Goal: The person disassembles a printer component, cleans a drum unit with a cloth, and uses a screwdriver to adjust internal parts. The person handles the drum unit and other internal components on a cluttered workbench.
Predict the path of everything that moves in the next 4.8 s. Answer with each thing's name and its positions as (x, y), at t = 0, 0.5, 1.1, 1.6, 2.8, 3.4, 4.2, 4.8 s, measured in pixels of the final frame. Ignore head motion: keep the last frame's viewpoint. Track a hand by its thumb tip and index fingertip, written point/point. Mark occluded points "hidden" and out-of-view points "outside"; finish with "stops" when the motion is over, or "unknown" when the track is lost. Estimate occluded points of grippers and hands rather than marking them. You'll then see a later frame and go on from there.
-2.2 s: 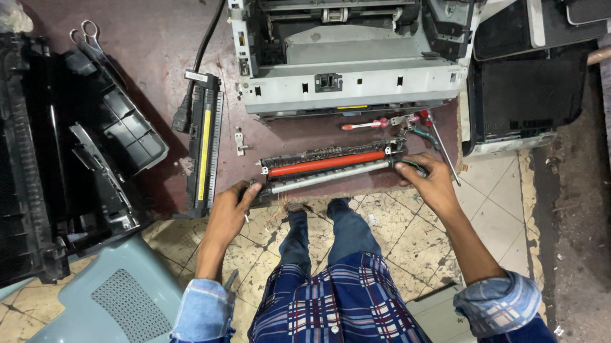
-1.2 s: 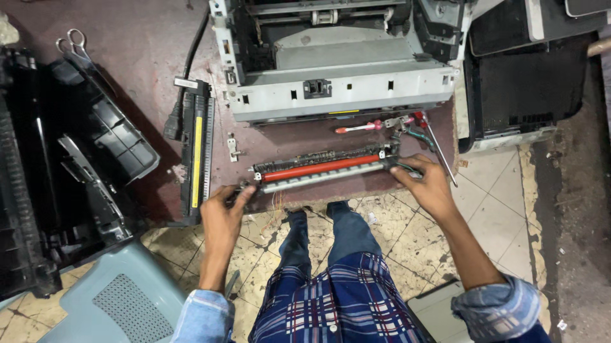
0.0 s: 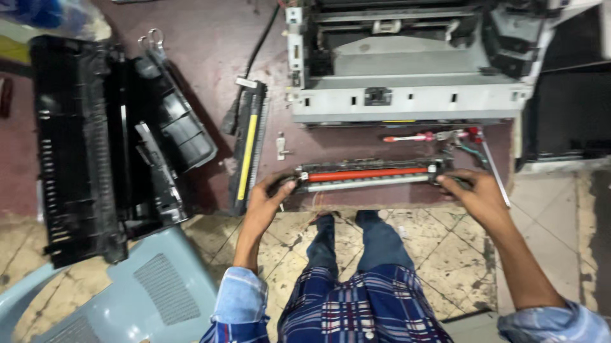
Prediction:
black fuser assembly with red roller: (368, 176) (364, 177) (359, 173) (358, 175) (361, 190) (362, 203) (352, 207) (337, 216)
left hand: (293, 184)/(291, 172) (292, 188)/(287, 171) (284, 179)/(276, 159) (399, 190)/(426, 152) (409, 216)/(441, 195) (393, 244)/(429, 192) (387, 252)/(416, 194) (374, 269)/(375, 205)
right hand: (433, 179)/(436, 178) (435, 185)/(442, 178) (433, 179)/(455, 149) (430, 188)/(447, 155) (442, 231)/(444, 221) (440, 260)/(445, 243) (420, 254)/(420, 242) (396, 256)/(395, 242)

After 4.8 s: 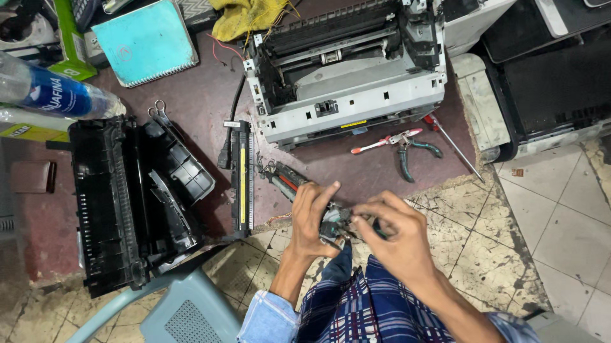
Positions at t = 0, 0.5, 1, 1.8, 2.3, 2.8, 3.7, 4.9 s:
black fuser assembly with red roller: (307, 200) (299, 203) (298, 201) (298, 198) (294, 202) (293, 202) (292, 192) (293, 186)
left hand: (348, 240)/(332, 184) (343, 242)/(319, 187) (336, 226)/(310, 178) (328, 211)/(301, 167) (324, 217)/(293, 166) (319, 216)/(289, 163) (318, 203)/(290, 151) (316, 205)/(294, 149)
right hand: (361, 223)/(358, 212) (346, 232)/(339, 220) (338, 233)/(330, 221) (326, 220)/(323, 207) (326, 223)/(318, 211) (327, 220)/(327, 206) (318, 199)/(315, 185) (322, 192)/(319, 180)

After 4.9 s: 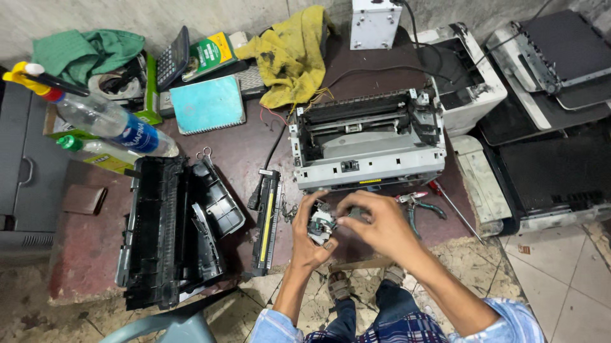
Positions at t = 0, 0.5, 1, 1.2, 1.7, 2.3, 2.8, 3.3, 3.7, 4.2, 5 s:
black fuser assembly with red roller: (319, 222) (301, 208) (295, 198) (293, 196) (280, 196) (260, 201) (264, 213) (282, 224) (285, 227) (296, 227) (307, 227)
left hand: (339, 237)/(322, 193) (321, 219)/(296, 177) (315, 212)/(291, 169) (309, 211)/(290, 169) (289, 208)/(274, 165) (272, 217)/(253, 171) (274, 232)/(255, 171) (274, 247)/(276, 165) (271, 250)/(275, 171) (277, 250)/(272, 178) (289, 248)/(254, 187)
right hand: (342, 229)/(340, 220) (322, 219)/(319, 213) (324, 210)/(316, 201) (323, 198)/(318, 190) (299, 192)/(299, 184) (285, 219)/(276, 209) (297, 223)/(287, 213) (297, 224)/(298, 210) (306, 221)/(299, 211) (319, 236)/(310, 223) (325, 255)/(322, 243)

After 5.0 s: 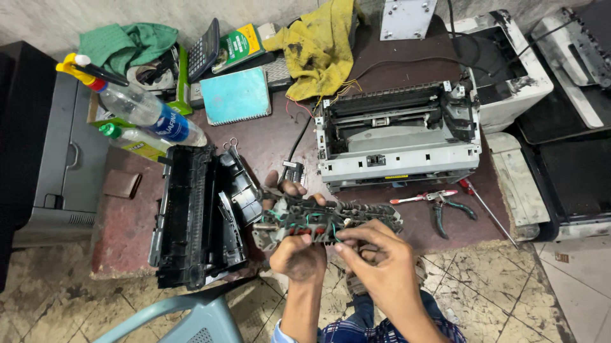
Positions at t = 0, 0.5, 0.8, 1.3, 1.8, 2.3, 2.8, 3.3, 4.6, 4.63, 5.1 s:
black fuser assembly with red roller: (327, 221) (327, 224) (324, 221) (322, 228) (344, 223) (355, 223) (359, 222) (359, 219) (367, 220) stops
left hand: (308, 239)/(276, 178) (330, 249)/(293, 189) (315, 243)/(270, 193) (316, 235)/(280, 187) (342, 218)/(336, 163) (355, 203)/(359, 157) (363, 197)/(361, 158) (359, 196)/(363, 155) (371, 196)/(363, 156) stops
right hand: (343, 250)/(341, 237) (348, 249)/(343, 243) (344, 253)/(344, 236) (349, 245)/(348, 229) (372, 231)/(367, 219) (374, 221)/(373, 210) (383, 221)/(374, 204) (379, 221)/(375, 207) (391, 213)/(387, 208) (391, 213)/(388, 207) (389, 218)/(384, 212)

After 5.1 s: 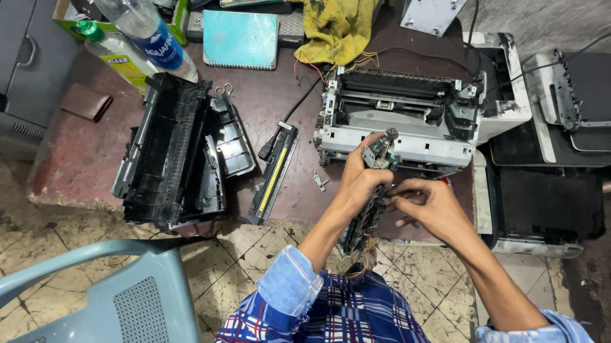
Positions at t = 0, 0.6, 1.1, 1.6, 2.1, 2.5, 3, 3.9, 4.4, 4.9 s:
black fuser assembly with red roller: (372, 200) (372, 200) (370, 202) (371, 193) (374, 187) (375, 188) (381, 190) stops
left hand: (387, 177)/(387, 138) (383, 176)/(390, 139) (382, 176)/(386, 141) (381, 177)/(391, 138) (380, 172)/(402, 135) (384, 172)/(402, 136) (392, 174)/(406, 138) stops
right hand: (392, 203)/(386, 197) (388, 204)/(386, 197) (386, 207)/(387, 198) (386, 201)/(387, 190) (386, 191)/(384, 188) (392, 192)/(389, 185) (398, 194)/(397, 189) (396, 207)/(395, 199) (398, 199)/(399, 193) (401, 205)/(400, 197)

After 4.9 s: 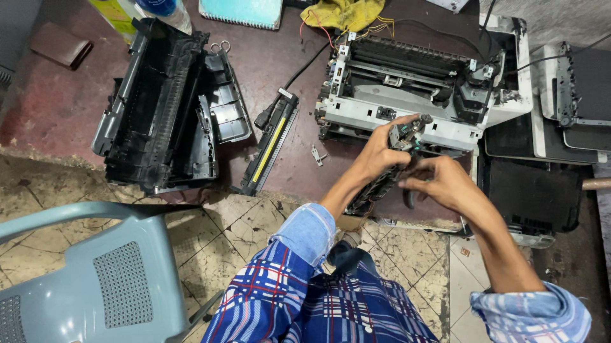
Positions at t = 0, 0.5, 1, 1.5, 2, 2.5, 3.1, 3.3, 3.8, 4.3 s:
black fuser assembly with red roller: (389, 170) (385, 169) (389, 166) (387, 163) (394, 172) (389, 168) (391, 167) (407, 162) (386, 194) (350, 193)
left hand: (404, 158)/(420, 118) (401, 155)/(415, 116) (403, 152)/(413, 113) (401, 151)/(406, 111) (407, 160)/(411, 116) (403, 154)/(411, 114) (408, 157)/(413, 113) (420, 173)/(422, 124) (424, 222)/(451, 184) (384, 210)/(409, 181)
right hand: (404, 187)/(403, 178) (401, 180)/(400, 170) (387, 187)/(394, 173) (398, 182)/(402, 173) (407, 181)/(405, 174) (401, 174)/(402, 166) (413, 193)/(404, 178) (426, 200)/(419, 181) (455, 210)/(446, 206) (423, 206)/(417, 201)

